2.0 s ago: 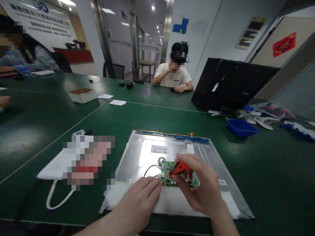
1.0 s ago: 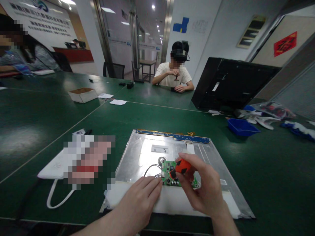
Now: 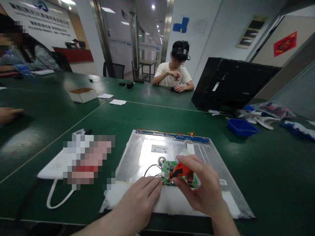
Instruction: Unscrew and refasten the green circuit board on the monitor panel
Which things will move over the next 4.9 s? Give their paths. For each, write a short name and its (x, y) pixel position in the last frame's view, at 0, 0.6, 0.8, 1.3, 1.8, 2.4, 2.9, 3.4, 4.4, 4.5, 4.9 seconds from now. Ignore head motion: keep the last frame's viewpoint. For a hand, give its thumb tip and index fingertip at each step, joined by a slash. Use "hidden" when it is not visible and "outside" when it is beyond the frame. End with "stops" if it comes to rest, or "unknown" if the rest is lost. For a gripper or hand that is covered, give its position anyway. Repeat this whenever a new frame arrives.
right hand: (177, 177)/(175, 161) (175, 174)/(176, 160) (180, 176)/(177, 156) (176, 173)/(177, 155) (176, 172)/(178, 158) (180, 174)/(179, 157) (179, 175)/(178, 155) (175, 174)/(177, 159) (180, 174)/(179, 153) (180, 174)/(179, 154) (179, 173)/(179, 157)

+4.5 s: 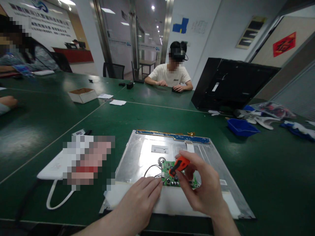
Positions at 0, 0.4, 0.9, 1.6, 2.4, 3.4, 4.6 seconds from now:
right hand: (180, 174)/(179, 155) (179, 174)/(179, 157) (180, 171)/(178, 159) (181, 170)/(178, 159) (179, 174)/(185, 162) (181, 173)/(186, 160) (182, 171)/(187, 158)

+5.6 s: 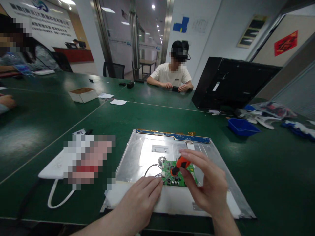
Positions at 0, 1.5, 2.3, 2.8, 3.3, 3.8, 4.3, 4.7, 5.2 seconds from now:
orange and black screwdriver: (181, 165) (177, 170) (180, 172) (176, 169) (178, 170) (182, 170) (178, 168) (183, 171) (183, 170)
right hand: (184, 169)/(181, 157) (183, 176)/(177, 162) (178, 178)/(180, 166) (183, 174)/(175, 162) (177, 175)/(177, 164) (177, 177)/(182, 166) (182, 173)/(177, 160) (178, 177)/(184, 165) (179, 177)/(183, 163)

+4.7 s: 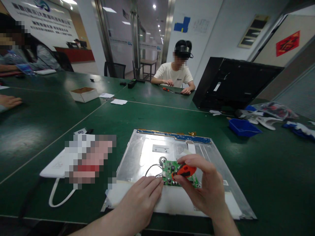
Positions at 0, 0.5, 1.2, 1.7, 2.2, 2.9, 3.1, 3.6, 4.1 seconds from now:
right hand: (179, 177)/(185, 166) (180, 177)/(185, 163) (179, 176)/(182, 163) (184, 175)/(180, 159) (180, 174)/(179, 163) (180, 173)/(177, 162) (183, 174)/(180, 157) (182, 175)/(178, 159) (180, 174)/(177, 161)

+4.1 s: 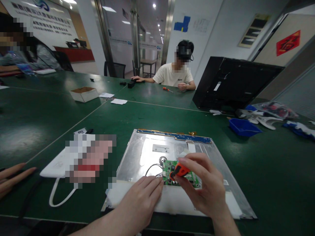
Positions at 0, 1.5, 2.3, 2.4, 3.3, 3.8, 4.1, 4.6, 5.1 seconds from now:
left hand: (153, 195)/(166, 184) (164, 201)/(171, 189) (164, 200)/(172, 189) stops
right hand: (180, 173)/(178, 161) (183, 174)/(177, 159) (181, 172)/(179, 163) (183, 174)/(177, 162) (185, 174)/(179, 160) (183, 172)/(182, 162) (180, 177)/(186, 167) (184, 171)/(181, 161) (179, 176)/(188, 163)

